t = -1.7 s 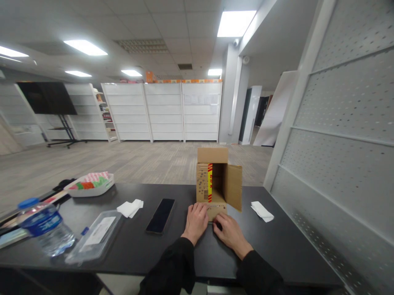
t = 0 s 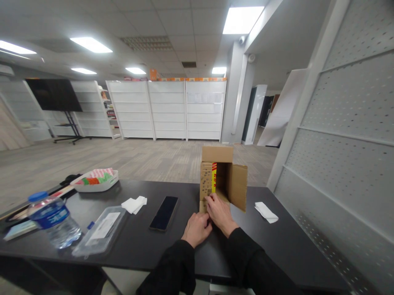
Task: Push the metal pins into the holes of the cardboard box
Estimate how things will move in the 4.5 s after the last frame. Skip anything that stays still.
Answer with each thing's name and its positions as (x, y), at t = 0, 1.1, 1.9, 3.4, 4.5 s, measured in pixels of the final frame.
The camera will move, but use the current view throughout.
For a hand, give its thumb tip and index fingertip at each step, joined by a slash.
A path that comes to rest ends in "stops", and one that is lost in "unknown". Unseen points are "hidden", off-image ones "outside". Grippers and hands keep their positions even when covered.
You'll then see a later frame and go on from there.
right hand: (210, 204)/(206, 201) (208, 206)/(206, 206) (209, 211)/(205, 209) (212, 205)/(210, 203) (212, 206)/(209, 203)

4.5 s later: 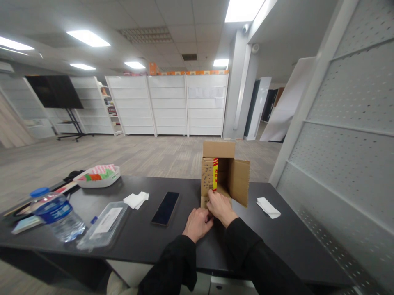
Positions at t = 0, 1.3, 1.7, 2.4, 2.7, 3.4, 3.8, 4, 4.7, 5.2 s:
small metal pin: hidden hidden hidden hidden hidden (212, 205) (206, 196) stops
right hand: (213, 202)/(211, 199) (221, 204)/(216, 201) (218, 212)/(212, 213) (215, 216)/(211, 216) (215, 215)/(212, 218) (216, 208)/(211, 206) (208, 201)/(204, 199) (207, 201)/(202, 200) (206, 201)/(204, 202) (208, 201)/(207, 202)

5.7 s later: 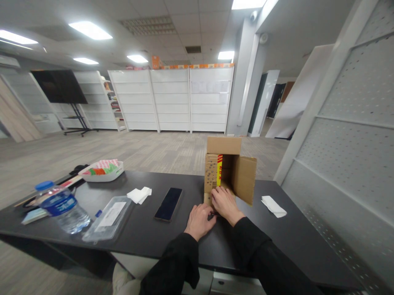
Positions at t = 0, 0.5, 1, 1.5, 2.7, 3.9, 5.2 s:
right hand: (214, 196)/(213, 197) (217, 197)/(216, 198) (218, 198)/(217, 198) (218, 198)/(216, 197) (219, 201)/(216, 199) (219, 210)/(214, 210) (219, 212)/(214, 210)

